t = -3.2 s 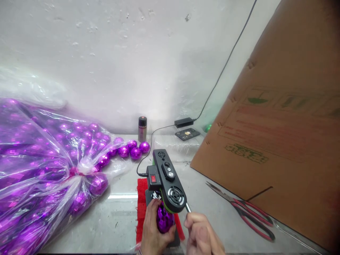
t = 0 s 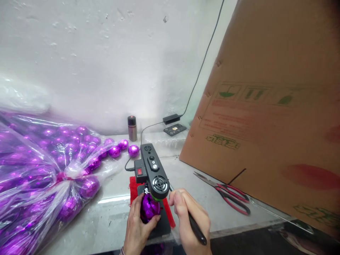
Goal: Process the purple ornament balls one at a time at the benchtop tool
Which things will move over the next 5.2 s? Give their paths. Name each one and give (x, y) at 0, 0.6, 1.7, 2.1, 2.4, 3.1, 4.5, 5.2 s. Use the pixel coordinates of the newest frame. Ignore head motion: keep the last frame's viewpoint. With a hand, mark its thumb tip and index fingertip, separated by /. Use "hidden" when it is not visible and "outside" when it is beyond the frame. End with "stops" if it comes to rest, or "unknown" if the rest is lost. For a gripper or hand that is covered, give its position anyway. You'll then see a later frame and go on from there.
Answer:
metal drill press lever with black grip: (189, 216) (189, 217) (188, 217) (188, 217) (188, 218) (186, 220) (185, 222) (186, 223)
left hand: (154, 212)/(143, 194) (153, 217)/(144, 194) (148, 213)/(141, 193) (154, 216)/(148, 193) (161, 216)/(151, 193) (159, 214)/(151, 197) (159, 214)/(150, 196) (160, 213)/(150, 193)
right hand: (179, 193)/(171, 211) (179, 194)/(172, 212) (178, 195)/(170, 212) (177, 197)/(171, 213) (177, 196)/(171, 212) (179, 200)/(169, 213) (179, 206)/(169, 221) (179, 207)/(169, 221)

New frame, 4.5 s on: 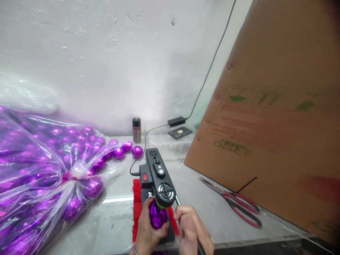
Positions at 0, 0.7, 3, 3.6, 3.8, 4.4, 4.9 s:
purple faceted ornament ball: (138, 152) (138, 152) (122, 167) (150, 217) (152, 215) (156, 217) (141, 209)
metal drill press lever with black grip: (192, 232) (193, 233) (193, 227) (195, 229) (195, 224) (194, 226) (196, 227)
left hand: (163, 220)/(153, 199) (163, 218)/(153, 197) (120, 164)/(124, 163) (154, 219)/(140, 203) (157, 221)/(142, 200) (162, 227)/(150, 201) (138, 205)/(138, 195)
right hand: (186, 214)/(175, 229) (185, 215)/(175, 229) (185, 203)/(174, 219) (184, 203)/(176, 222) (184, 200)/(178, 221) (184, 198)/(177, 220) (185, 201)/(178, 222)

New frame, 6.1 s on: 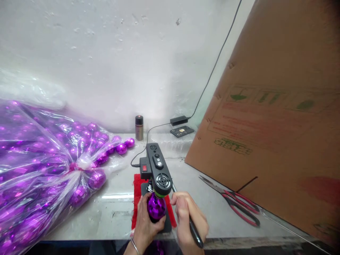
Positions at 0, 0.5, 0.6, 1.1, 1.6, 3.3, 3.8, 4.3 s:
purple faceted ornament ball: (122, 149) (122, 149) (122, 149) (122, 149) (122, 149) (122, 149) (120, 148) (124, 173)
metal drill press lever with black grip: (189, 218) (187, 219) (187, 219) (187, 220) (187, 219) (186, 209) (187, 211) (189, 212)

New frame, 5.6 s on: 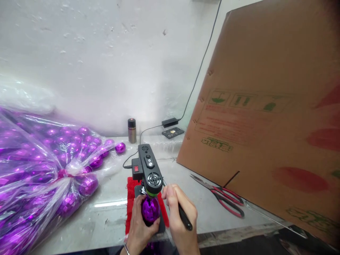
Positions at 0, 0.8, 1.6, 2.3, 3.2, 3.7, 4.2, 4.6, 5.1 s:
purple faceted ornament ball: (120, 148) (120, 148) (120, 148) (120, 148) (120, 148) (121, 163) (123, 183) (140, 206) (145, 206)
metal drill press lever with black grip: (178, 208) (178, 215) (178, 215) (178, 218) hidden hidden (179, 205) (178, 207) (178, 208)
right hand: (170, 187)/(165, 205) (173, 198)/(162, 211) stops

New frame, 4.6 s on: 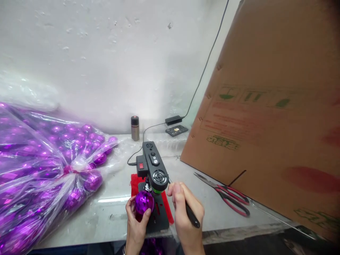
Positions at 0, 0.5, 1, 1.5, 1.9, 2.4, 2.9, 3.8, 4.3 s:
purple faceted ornament ball: (144, 203) (149, 203) (145, 202) (152, 203) (153, 204) stops
metal drill press lever with black grip: (185, 205) (184, 206) (185, 203) (185, 204) (186, 204) (185, 209) (184, 213) stops
left hand: (145, 204)/(134, 197) (153, 209)/(140, 194) (142, 202)/(136, 194) (154, 209)/(142, 192) (157, 212)/(146, 194) stops
right hand: (177, 183)/(170, 201) (178, 185)/(171, 204) (176, 182)/(171, 200) (177, 183)/(170, 201) (176, 183)/(170, 201) (175, 189)/(169, 205) (177, 196)/(166, 208) stops

